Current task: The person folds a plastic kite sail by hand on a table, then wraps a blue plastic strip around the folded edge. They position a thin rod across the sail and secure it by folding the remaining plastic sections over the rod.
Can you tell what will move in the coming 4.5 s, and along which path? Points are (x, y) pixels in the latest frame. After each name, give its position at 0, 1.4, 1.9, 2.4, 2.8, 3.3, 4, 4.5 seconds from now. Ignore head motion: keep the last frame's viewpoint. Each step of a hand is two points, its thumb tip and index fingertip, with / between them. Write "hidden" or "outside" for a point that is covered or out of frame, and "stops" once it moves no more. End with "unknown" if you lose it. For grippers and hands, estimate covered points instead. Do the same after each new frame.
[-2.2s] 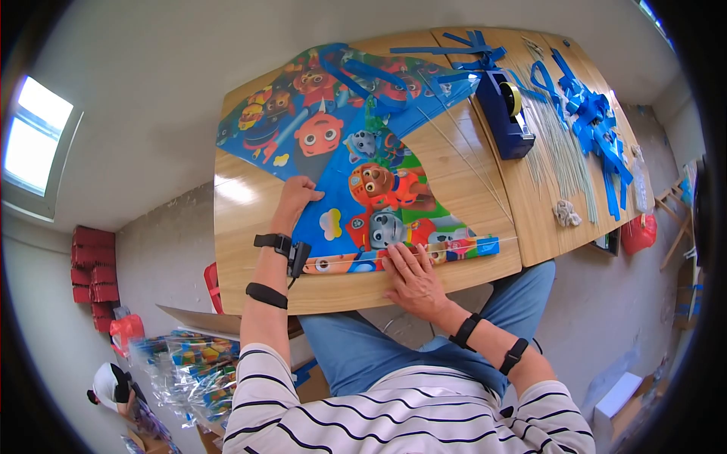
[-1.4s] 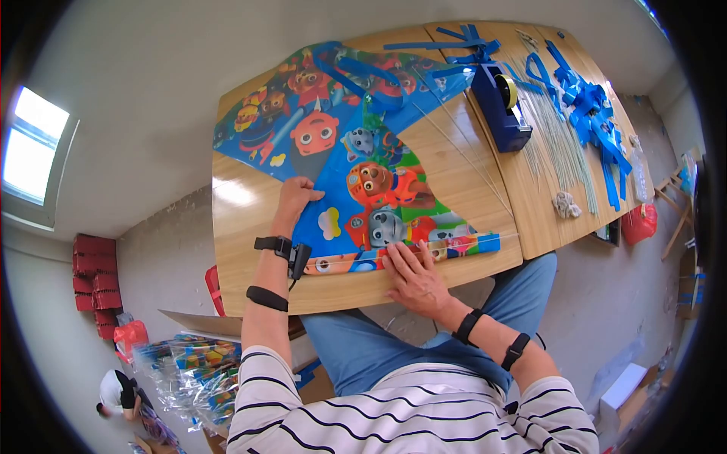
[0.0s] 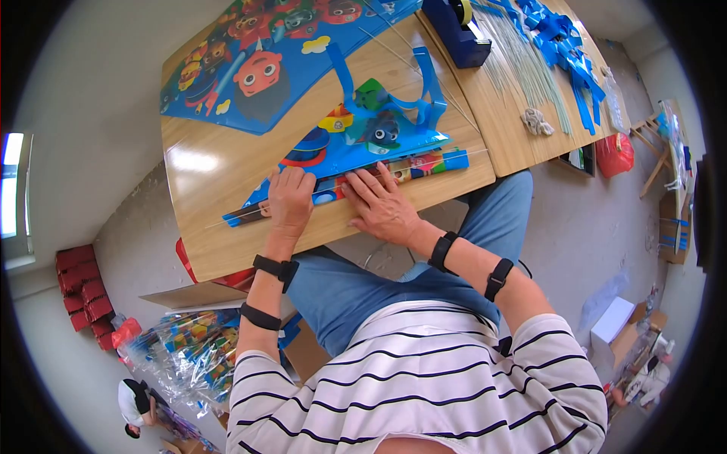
cartoon-printed plastic kite sail: (354, 153) (336, 165) (346, 156) (355, 154) (350, 152) stops
long blue plastic strip: (403, 104) (403, 104) (403, 104) (403, 104) (412, 114) (424, 73) (329, 162) (327, 173)
left hand: (310, 184)/(308, 185) (288, 203)/(281, 179) (356, 193)/(353, 167) stops
right hand: (351, 224)/(346, 185) (355, 222)/(343, 185) (352, 221)/(347, 186) (358, 208)/(353, 178) (430, 120)/(452, 108) (445, 59)/(439, 57) (265, 207)/(265, 195) (362, 198)/(362, 152)

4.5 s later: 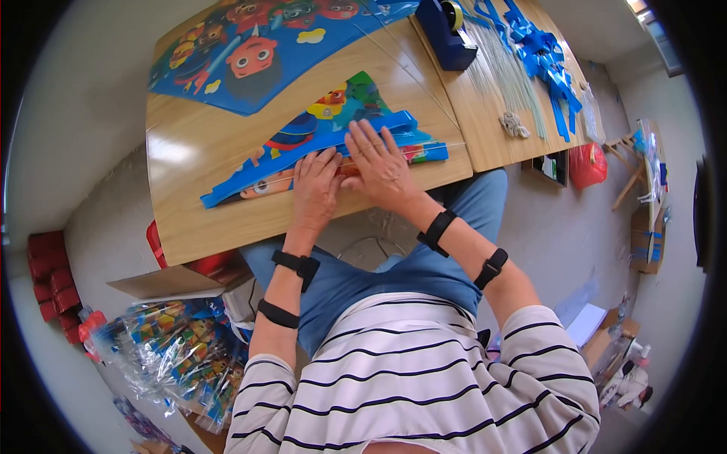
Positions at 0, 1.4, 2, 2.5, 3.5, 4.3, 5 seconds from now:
cartoon-printed plastic kite sail: (335, 142) (346, 141) (352, 131) (355, 128) (353, 128) (349, 138) (350, 139)
long blue plastic strip: (312, 153) (322, 140) (335, 131) (338, 127) (334, 129) (362, 128) (339, 148)
left hand: (341, 175)/(339, 155) (342, 156)/(343, 152) (409, 126)/(419, 121) (406, 121)/(411, 121) (408, 125)/(414, 117) (373, 129)/(369, 114) (379, 135)/(366, 135)
right hand: (345, 181)/(349, 136) (367, 190)/(377, 153) stops

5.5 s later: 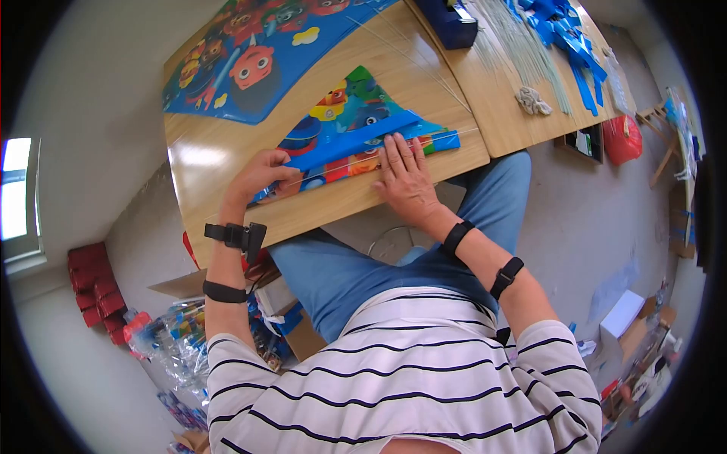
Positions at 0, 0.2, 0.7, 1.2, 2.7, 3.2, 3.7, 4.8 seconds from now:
left hand: (298, 172)/(287, 174) (287, 176)/(278, 181) (293, 168)/(283, 174) (296, 169)/(288, 170) (293, 168)/(285, 153) (325, 169)/(321, 149) (348, 182)/(335, 145) (309, 161)/(301, 151)

